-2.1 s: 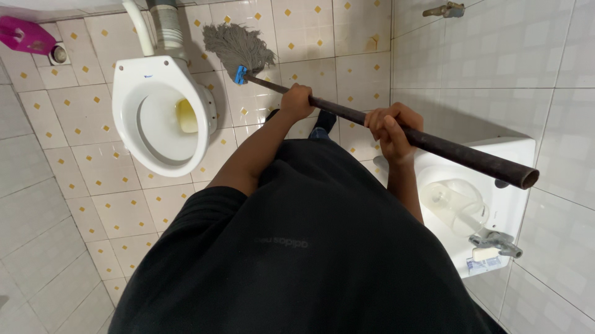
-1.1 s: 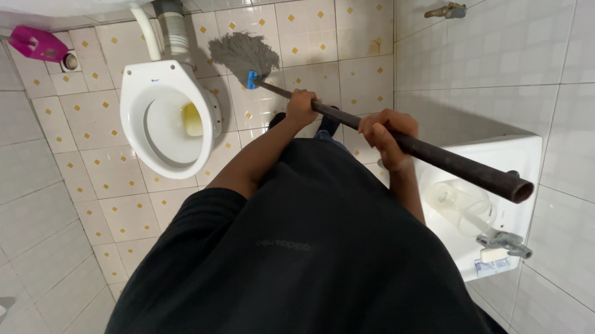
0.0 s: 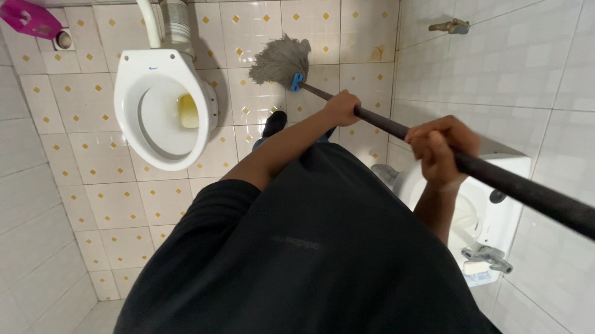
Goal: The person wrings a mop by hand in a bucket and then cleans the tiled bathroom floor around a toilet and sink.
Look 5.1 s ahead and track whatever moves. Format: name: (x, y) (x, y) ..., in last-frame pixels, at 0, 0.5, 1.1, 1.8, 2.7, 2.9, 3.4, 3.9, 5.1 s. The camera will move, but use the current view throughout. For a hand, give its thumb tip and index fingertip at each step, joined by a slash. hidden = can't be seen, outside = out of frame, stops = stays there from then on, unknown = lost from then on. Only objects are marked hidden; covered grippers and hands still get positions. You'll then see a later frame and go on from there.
grey string mop with dark handle: (369, 116) (366, 123) (363, 124) (363, 131) (358, 127) (361, 130) (365, 132) (365, 126) (379, 116)
left hand: (362, 117)/(355, 114) (357, 126)/(350, 120) (352, 125)/(348, 119) (349, 128)/(345, 124) (344, 126)/(342, 121) (346, 128)/(343, 123) (348, 129)/(345, 126) (354, 118)/(348, 119) (375, 107)/(366, 112)
right hand: (438, 132)/(423, 139) (460, 133)/(437, 144) (450, 136)/(429, 147) (441, 147)/(428, 162) (428, 145)/(415, 155) (434, 149)/(422, 159) (443, 152)/(430, 164) (418, 142)/(404, 147) (425, 133)/(413, 134)

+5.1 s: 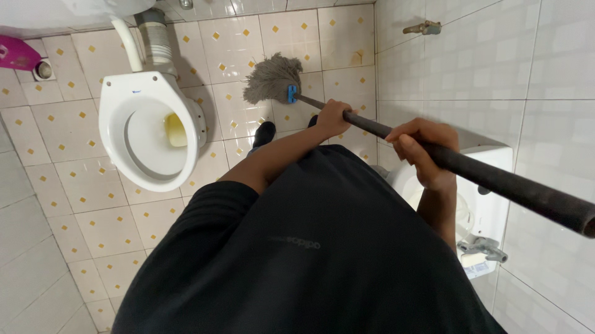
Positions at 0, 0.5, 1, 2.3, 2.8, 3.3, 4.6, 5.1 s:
grey string mop with dark handle: (361, 122) (363, 119) (366, 112) (368, 110) (364, 109) (366, 111) (369, 112) (371, 112)
right hand: (403, 137)/(392, 139) (412, 132)/(399, 133) (427, 114)/(411, 118) (439, 109)/(423, 116) (425, 109)/(410, 116) (429, 114)/(415, 119) (443, 114)/(427, 118) (448, 113)/(431, 117)

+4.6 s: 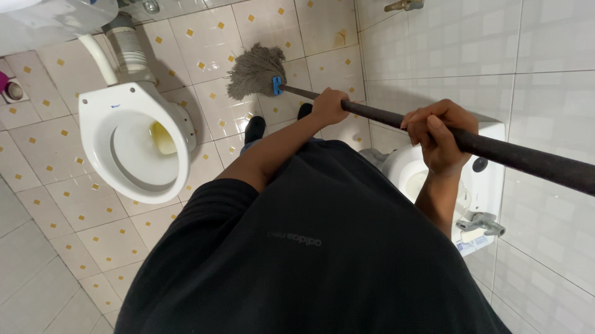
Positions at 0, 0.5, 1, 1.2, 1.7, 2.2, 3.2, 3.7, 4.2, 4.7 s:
grey string mop with dark handle: (358, 109) (360, 109) (362, 109) (362, 108) (370, 106) (378, 110) (352, 129) (351, 114) (391, 85) (425, 83)
left hand: (357, 104)/(345, 108) (358, 103)/(347, 108) (358, 103)/(347, 109) (358, 102)/(348, 108) (365, 94)/(357, 101) (373, 104)/(368, 101) (336, 133)/(329, 126) (333, 106)/(326, 99) (372, 72)/(364, 57) (406, 71)/(403, 60)
right hand: (434, 116)/(418, 121) (439, 115)/(422, 119) (444, 116)/(429, 122) (440, 120)/(424, 127) (416, 133)/(407, 133) (428, 137)/(418, 144) (462, 136)/(439, 143) (436, 119)/(417, 122) (464, 108)/(449, 107) (502, 106)/(486, 114)

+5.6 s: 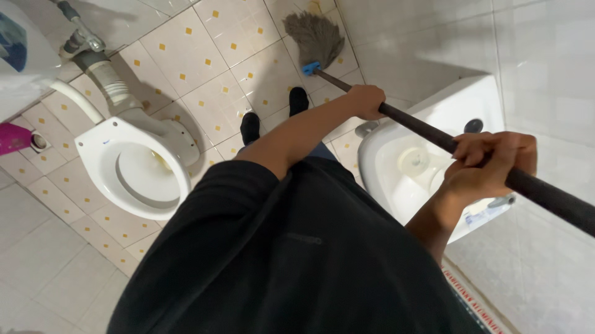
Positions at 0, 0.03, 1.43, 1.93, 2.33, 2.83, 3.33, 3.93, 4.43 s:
grey string mop with dark handle: (392, 112) (391, 114) (269, 134) (293, 158) (310, 180) (299, 171) (300, 196) (321, 231) (344, 245)
left hand: (388, 118)/(373, 112) (387, 120)/(372, 114) (282, 108)/(271, 110) (312, 136)/(306, 128) (314, 161)/(313, 156) (289, 155)/(289, 150) (290, 167)/(287, 160) (318, 186)/(312, 186) (331, 211)/(332, 202)
right hand: (513, 136)/(493, 150) (515, 141)/(494, 154) (259, 188)/(262, 189) (273, 225)/(274, 227) (349, 249)/(346, 252) (361, 221)/(355, 225) (333, 253)/(333, 259) (381, 301)/(379, 311) (467, 329)/(453, 320)

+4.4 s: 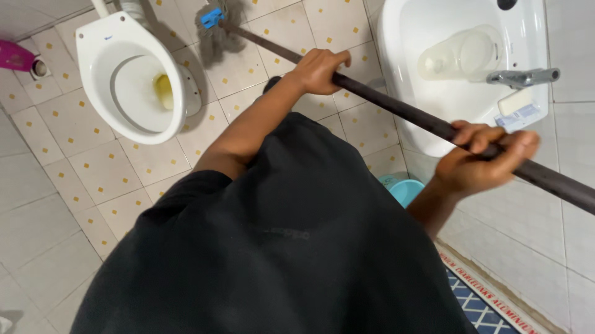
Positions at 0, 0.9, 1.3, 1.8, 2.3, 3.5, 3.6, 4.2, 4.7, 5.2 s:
grey string mop with dark handle: (357, 88) (318, 58) (319, 29) (353, 23) (368, 51) (337, 70) (335, 62) (336, 41) (331, 37) (329, 67)
left hand: (341, 83)/(344, 64) (315, 69)/(305, 55) (320, 32)/(314, 24) (360, 43)/(356, 37) (357, 76)/(355, 72) (326, 80)/(325, 74) (325, 75)/(324, 69) (337, 60)/(328, 58) (327, 52)/(326, 46) (323, 81)/(326, 76)
right hand: (526, 137)/(504, 133) (378, 26)/(374, 48) outside/(342, 17) outside/(347, 2) (436, 24)/(420, 43) (398, 87)/(385, 94) (389, 64)/(377, 76) outside/(372, 19) (365, 2)/(362, 25) (353, 49)/(348, 68)

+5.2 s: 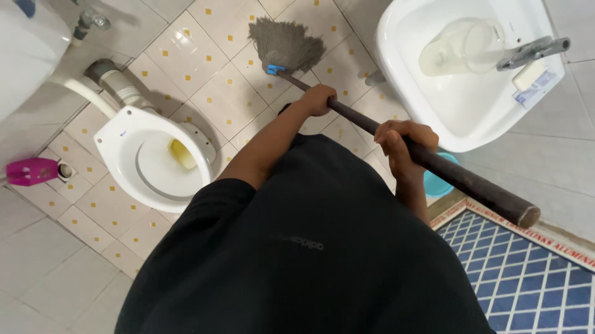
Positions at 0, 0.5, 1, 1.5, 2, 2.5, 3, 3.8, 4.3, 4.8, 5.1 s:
grey string mop with dark handle: (344, 110) (368, 146) (405, 154) (396, 164) (362, 135) (351, 100) (342, 113) (347, 136) (351, 133) (357, 131) (358, 128)
left hand: (331, 107)/(333, 102) (348, 130)/(351, 122) (386, 139)/(386, 138) (378, 165)/(373, 157) (343, 128)/(344, 125) (335, 100)/(333, 91) (327, 109)/(324, 102) (332, 128)/(328, 118) (335, 125)/(331, 116) (338, 124)/(336, 115) (338, 123)/(336, 115)
right hand: (389, 133)/(385, 143) (420, 194)/(415, 202) (469, 210)/(459, 218) (482, 218)/(467, 222) (431, 187)/(424, 185) (415, 133)/(405, 137) (390, 146)/(383, 154) (389, 177)/(382, 182) (398, 172)/(390, 177) (414, 164)/(404, 171) (416, 161)/(404, 167)

